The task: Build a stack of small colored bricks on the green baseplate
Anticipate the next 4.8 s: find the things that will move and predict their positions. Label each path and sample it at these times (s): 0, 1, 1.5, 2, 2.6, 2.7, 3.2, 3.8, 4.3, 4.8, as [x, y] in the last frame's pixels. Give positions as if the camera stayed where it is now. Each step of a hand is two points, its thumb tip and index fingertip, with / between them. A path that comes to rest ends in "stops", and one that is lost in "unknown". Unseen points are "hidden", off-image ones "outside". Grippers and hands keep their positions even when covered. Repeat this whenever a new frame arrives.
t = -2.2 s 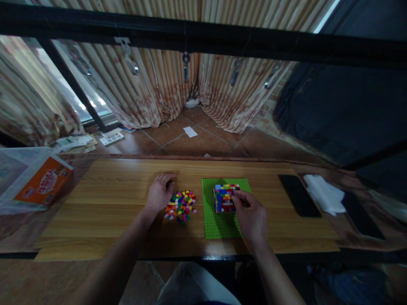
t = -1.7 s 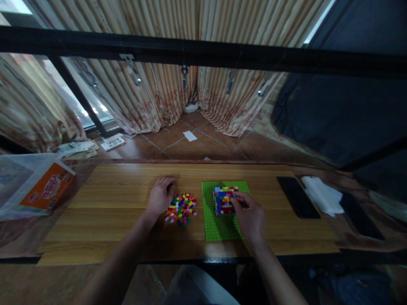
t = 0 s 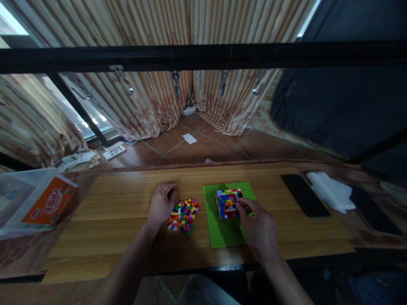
small pink brick: hidden hidden hidden hidden hidden hidden [194, 215] [215, 215] [242, 204] [241, 203]
right hand: [239, 204]/[237, 201] [239, 201]/[238, 198] [242, 203]/[240, 200] [202, 214]/[194, 206] [199, 213]/[193, 212] [198, 214]/[190, 213] [198, 216]/[191, 220] [219, 219]/[212, 218] [244, 205]/[240, 201] [243, 204]/[240, 198]

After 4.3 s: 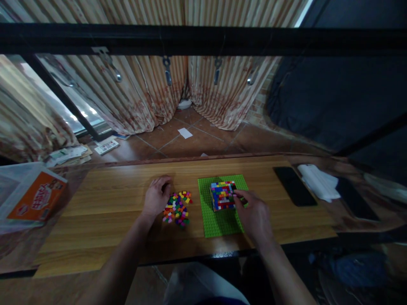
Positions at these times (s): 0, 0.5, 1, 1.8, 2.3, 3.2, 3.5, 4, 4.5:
small green brick: hidden hidden hidden hidden hidden hidden hidden [188, 223] [233, 205]
right hand: [237, 196]/[233, 193] [236, 195]/[234, 190] [235, 192]/[234, 189] [230, 198]/[227, 195] [189, 214]/[185, 214] [217, 213]/[211, 213] [206, 231]/[198, 230] [191, 225]/[187, 225] [234, 209]/[232, 205]

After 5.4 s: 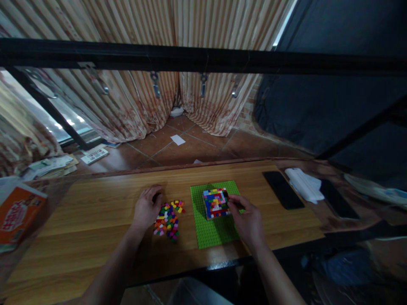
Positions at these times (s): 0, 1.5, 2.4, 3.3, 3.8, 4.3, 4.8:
small toy brick: hidden [179, 235] [214, 219] [230, 203] stops
right hand: [229, 202]/[228, 198] [185, 237]/[176, 236] [218, 223]/[211, 216] [229, 204]/[230, 200] stops

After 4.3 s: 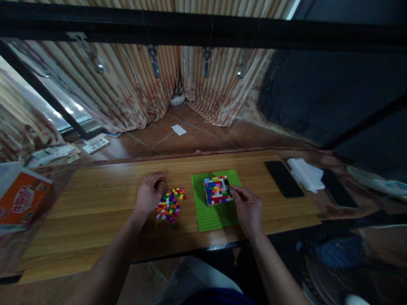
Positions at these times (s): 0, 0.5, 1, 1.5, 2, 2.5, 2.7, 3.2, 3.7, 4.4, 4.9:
small toy brick: hidden hidden hidden hidden [173, 220] [190, 211] [214, 202] [218, 194] [212, 193] stops
right hand: [232, 191]/[230, 189] [230, 189]/[231, 186] [230, 189]/[232, 188] [196, 219]/[192, 218] [176, 224]/[174, 223] [194, 213]/[188, 213] [218, 204]/[215, 203] [220, 196]/[215, 193] [214, 194]/[210, 192] [216, 194]/[212, 192] [215, 192]/[214, 189]

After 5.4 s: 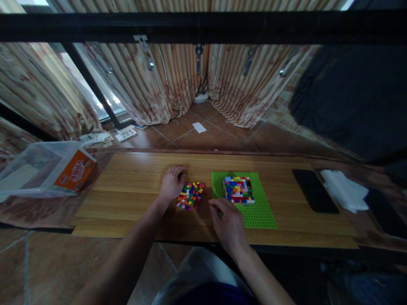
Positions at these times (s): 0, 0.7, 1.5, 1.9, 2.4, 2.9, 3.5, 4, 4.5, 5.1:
small red brick: hidden [205, 207] [235, 191] [236, 190] [237, 189] hidden hidden hidden hidden hidden
small yellow brick: hidden hidden hidden hidden hidden hidden hidden hidden [202, 194] [243, 199]
left hand: [183, 175]/[188, 171] [183, 175]/[188, 171] [183, 175]/[188, 170] [184, 174]/[188, 171] [184, 174]/[188, 171] [187, 178]/[191, 174] [199, 183]/[207, 180] [198, 183]/[205, 180] [198, 183]/[204, 180] [201, 185]/[203, 180]
right hand: [214, 205]/[208, 204] [208, 208]/[203, 208] [238, 192]/[232, 189] [239, 191]/[236, 188] [238, 190]/[237, 186] [213, 198]/[206, 193] [204, 194]/[196, 188] [203, 197]/[197, 197] [204, 197]/[198, 192] [245, 200]/[242, 198]

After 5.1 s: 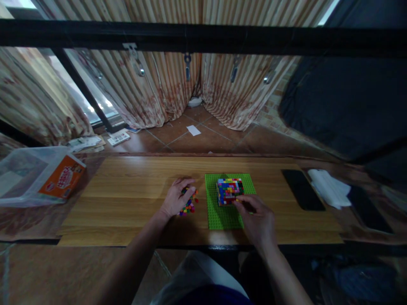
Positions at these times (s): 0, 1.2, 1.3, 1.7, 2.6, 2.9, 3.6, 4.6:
small yellow brick: [235, 200] [231, 195] [232, 194] [228, 192] hidden hidden hidden hidden
small toy brick: hidden hidden hidden hidden hidden [204, 199] [234, 192] [237, 190]
right hand: [237, 201]/[234, 200] [235, 195]/[228, 194] [234, 195]/[228, 195] [232, 195]/[225, 194] [201, 192]/[194, 195] [208, 200]/[202, 202] [236, 193]/[231, 192] [239, 191]/[238, 186]

